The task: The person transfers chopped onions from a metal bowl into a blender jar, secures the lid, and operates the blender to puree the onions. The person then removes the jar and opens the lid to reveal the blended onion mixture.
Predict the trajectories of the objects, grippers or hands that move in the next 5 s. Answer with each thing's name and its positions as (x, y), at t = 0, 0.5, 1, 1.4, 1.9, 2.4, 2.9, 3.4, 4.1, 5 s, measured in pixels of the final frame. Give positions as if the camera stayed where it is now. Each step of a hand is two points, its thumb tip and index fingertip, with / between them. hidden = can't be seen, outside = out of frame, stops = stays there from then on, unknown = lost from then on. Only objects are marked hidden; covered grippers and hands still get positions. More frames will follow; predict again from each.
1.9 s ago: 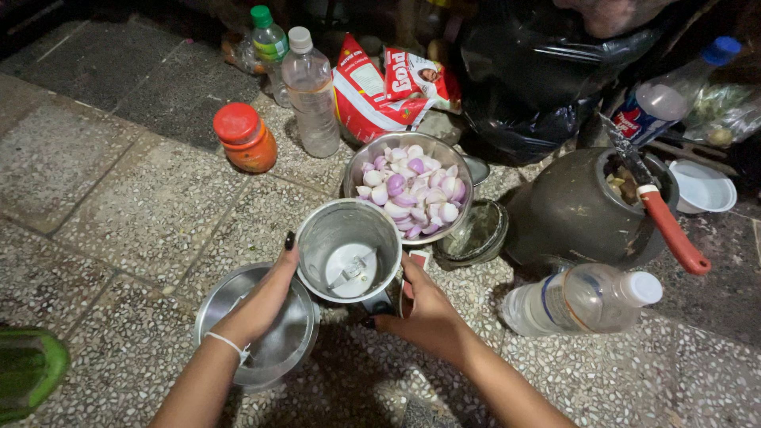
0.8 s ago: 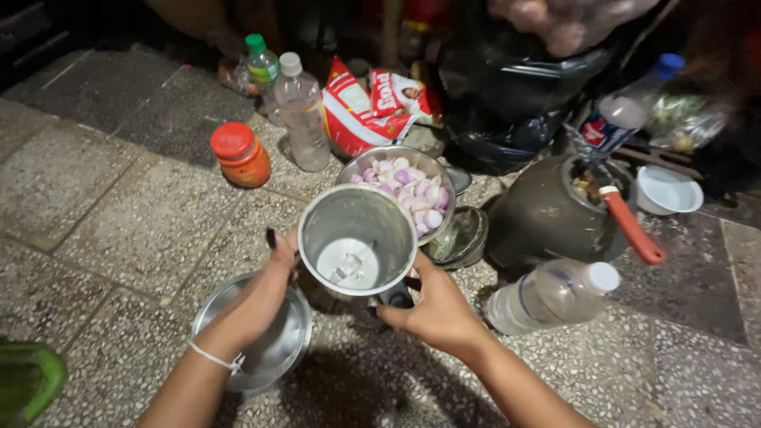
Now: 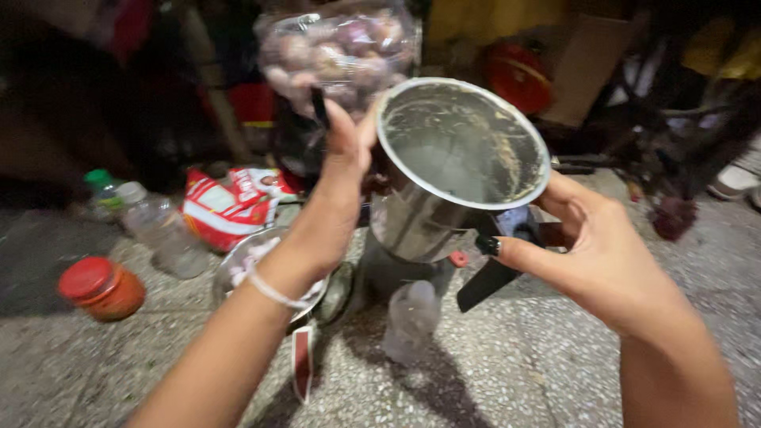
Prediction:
steel blender jar with black handle: (449, 172) (577, 229) (551, 287) (518, 295) (512, 284) (430, 303) stops
large fluted steel bowl: (264, 273) (264, 273) (264, 273) (264, 273) (264, 273) (264, 273) (252, 278) (232, 291) outside (175, 418)
small flat-rimmed steel bowl: outside outside outside outside outside outside outside (175, 427) (248, 423) (248, 423)
chopped onions: (259, 267) (259, 267) (259, 267) (259, 267) (259, 267) (259, 267) (259, 267) (259, 267) (259, 267) (182, 411)
left hand: (327, 114)/(398, 84) (521, 149)/(535, 168) (530, 232)/(527, 247) (488, 240)/(483, 257) (514, 292)/(497, 265) (110, 409)/(54, 387) outside outside/(171, 425) outside outside
right hand: (505, 250)/(508, 176) (616, 311)/(629, 266) (558, 347)/(570, 309) (514, 344)/(536, 308) (527, 330)/(559, 293) (334, 314)/(323, 266) (283, 307)/(278, 310) (278, 312)/(273, 313) (213, 388)/(205, 368) outside/(183, 362)

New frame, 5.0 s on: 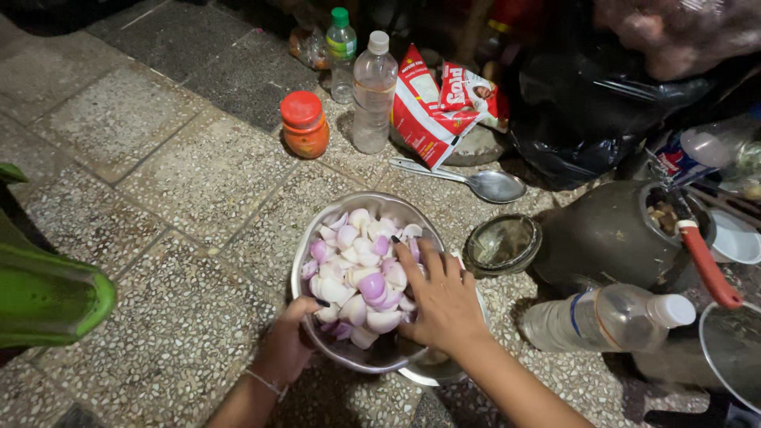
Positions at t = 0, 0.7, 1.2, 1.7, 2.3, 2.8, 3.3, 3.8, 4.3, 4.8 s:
large fluted steel bowl: (367, 282) (359, 292) (339, 284) (365, 286) (356, 282) (336, 276) (359, 285) (360, 283) (341, 273) (348, 271)
chopped onions: (363, 276) (372, 291) (352, 287) (365, 281) (360, 279) (349, 275) (360, 277) (366, 280) (352, 274) (352, 274)
left hand: (316, 300)/(340, 291) (306, 310)/(330, 309) (293, 310)/(317, 294) (306, 306)/(333, 298) (306, 304)/(331, 296) (288, 296)/(311, 278) (304, 299)/(331, 296) (310, 295)/(336, 284) (295, 291)/(320, 278) (293, 292)/(325, 279)
right hand: (402, 333)/(399, 241) (434, 342)/(439, 307) (443, 337)/(440, 308) (390, 349)/(364, 264) (408, 324)/(398, 280) (439, 343)/(435, 297) (397, 317)/(384, 267) (421, 317)/(413, 279) (448, 316)/(451, 297) (455, 307)/(452, 278)

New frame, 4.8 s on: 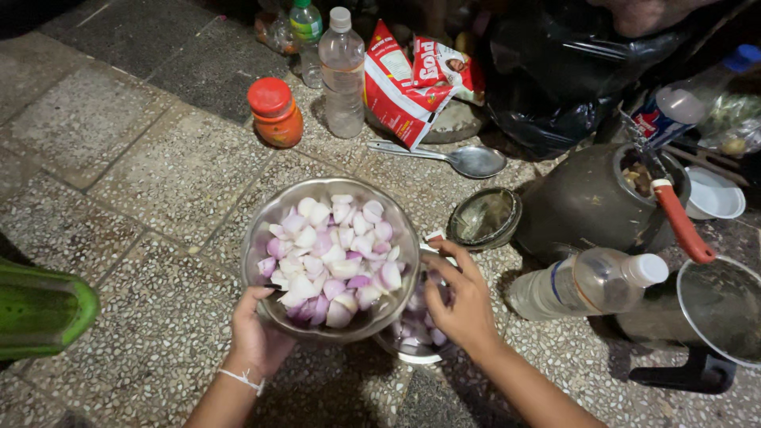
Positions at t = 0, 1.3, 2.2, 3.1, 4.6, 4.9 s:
large fluted steel bowl: (331, 259) (354, 263) (327, 265) (292, 256) (365, 278) (367, 280)
chopped onions: (329, 259) (345, 252) (326, 248) (326, 248) (354, 270) (382, 257)
left hand: (267, 284)/(302, 269) (302, 298)/(324, 283) (273, 303)/(300, 295) (235, 294)/(262, 271) (301, 297)/(336, 286) (304, 300)/(334, 284)
right hand: (432, 284)/(427, 256) (373, 286)/(372, 240) (422, 300)/(421, 275) (402, 298)/(400, 263) (361, 262)/(356, 238) (387, 229)/(381, 217)

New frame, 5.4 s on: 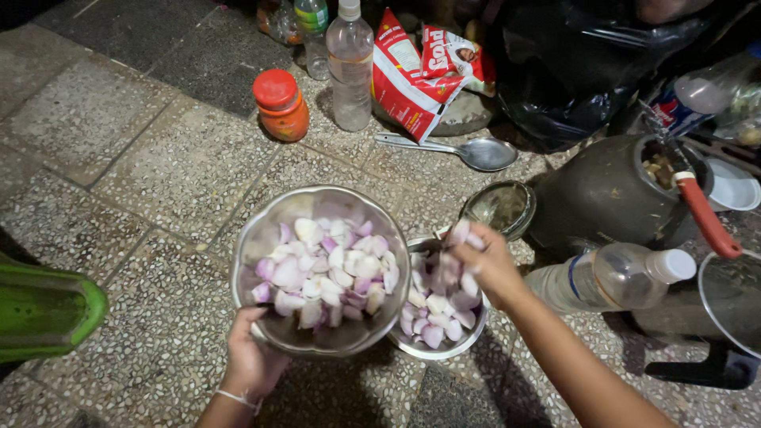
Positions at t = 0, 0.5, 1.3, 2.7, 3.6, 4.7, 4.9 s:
large fluted steel bowl: (321, 270) (309, 262) (342, 269) (309, 260) (309, 247) (358, 263) (391, 275)
chopped onions: (461, 256) (418, 290) (438, 308) (439, 261) (439, 272) (348, 257) (371, 266)
left hand: (259, 303)/(287, 284) (246, 301)/(275, 277) (279, 297)/(308, 283) (243, 288)/(267, 268) (247, 281)/(270, 256) (293, 285)/(331, 273) (316, 293)/(352, 282)
right hand: (449, 247)/(444, 237) (427, 311)/(426, 270) (454, 236)/(450, 211) (439, 272)/(440, 239) (416, 334)/(402, 285) (380, 292)/(380, 218) (361, 317)/(342, 230)

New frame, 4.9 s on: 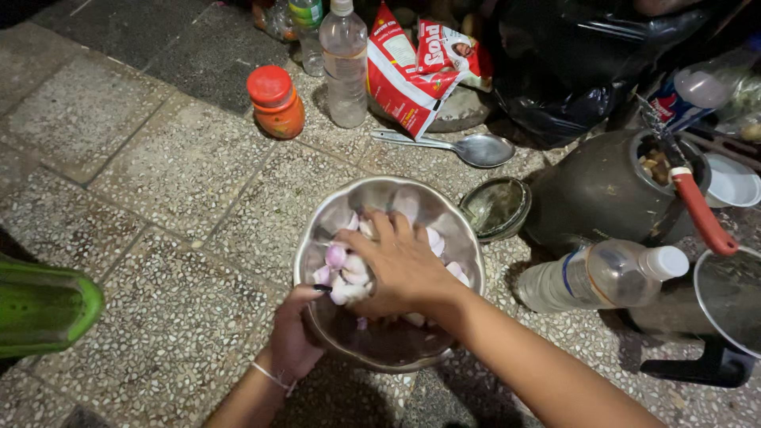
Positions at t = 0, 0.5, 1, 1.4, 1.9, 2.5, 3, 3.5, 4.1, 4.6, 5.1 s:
large fluted steel bowl: (389, 273) (403, 274) (353, 259) (302, 254) (320, 263) (314, 264) (302, 261) (294, 257) (328, 254) (356, 256) (396, 232)
chopped onions: (369, 264) (382, 271) (432, 235) (428, 285) (424, 289) (422, 279) (427, 276) (429, 278) (472, 282) stops
left hand: (314, 290)/(350, 280) (331, 287)/(364, 296) (300, 283)/(327, 281) (244, 286)/(273, 268) (262, 290)/(297, 278) (259, 294)/(296, 282) (247, 294)/(271, 272) (237, 292)/(266, 271) (258, 284)/(285, 267) (281, 281)/(326, 279) (317, 255)/(363, 246)
right hand: (358, 315)/(341, 228) (374, 283)/(369, 251) (408, 253)/(405, 232) (430, 296)/(422, 252) (424, 294)/(416, 248) (415, 313)/(411, 248) (401, 301)/(409, 263) (402, 298)/(411, 261) (373, 317)/(357, 260) (382, 285)/(360, 239) (479, 226)/(469, 198)

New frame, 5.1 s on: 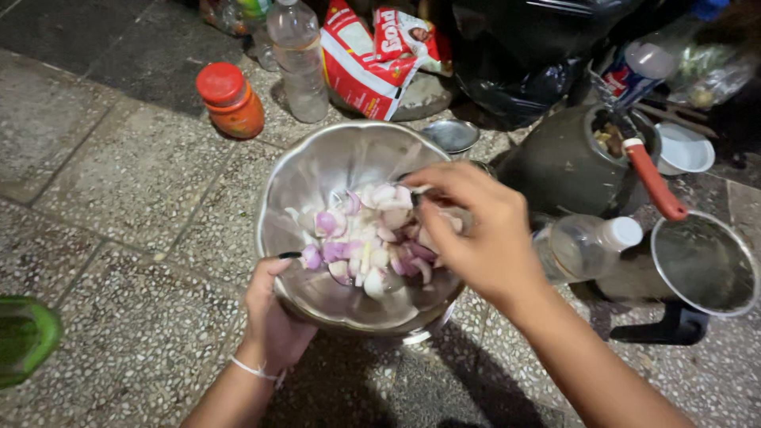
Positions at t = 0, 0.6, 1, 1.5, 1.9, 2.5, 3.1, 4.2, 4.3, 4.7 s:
steel blender jar with black handle: (684, 266) (684, 266) (684, 266) (684, 266) (684, 266) (688, 273) outside (453, 316) (449, 306) (437, 309)
large fluted steel bowl: (361, 228) (271, 240) (244, 249) (234, 243) (322, 209) (448, 184) (376, 157) (321, 208) (327, 221) (334, 230)
small flat-rimmed steel bowl: (416, 315) (406, 287) (381, 263) (401, 272) (401, 272) (401, 272) (401, 272) hidden hidden hidden
left hand: (281, 259)/(330, 246) (199, 284)/(239, 255) (170, 296)/(213, 266) (161, 289)/(199, 253) (253, 243)/(285, 221) (380, 199)/(408, 185) (319, 185)/(343, 159) (252, 247)/(288, 220) (253, 258)/(286, 232) (256, 269)/(292, 264)
right hand: (436, 215)/(423, 188) (453, 329)/(446, 306) (415, 300)/(409, 284) (405, 275)/(422, 243) (685, 276)/(673, 260) (719, 309)/(707, 303) outside (500, 317)/(478, 299) (494, 306)/(474, 290) (421, 315)/(406, 226)

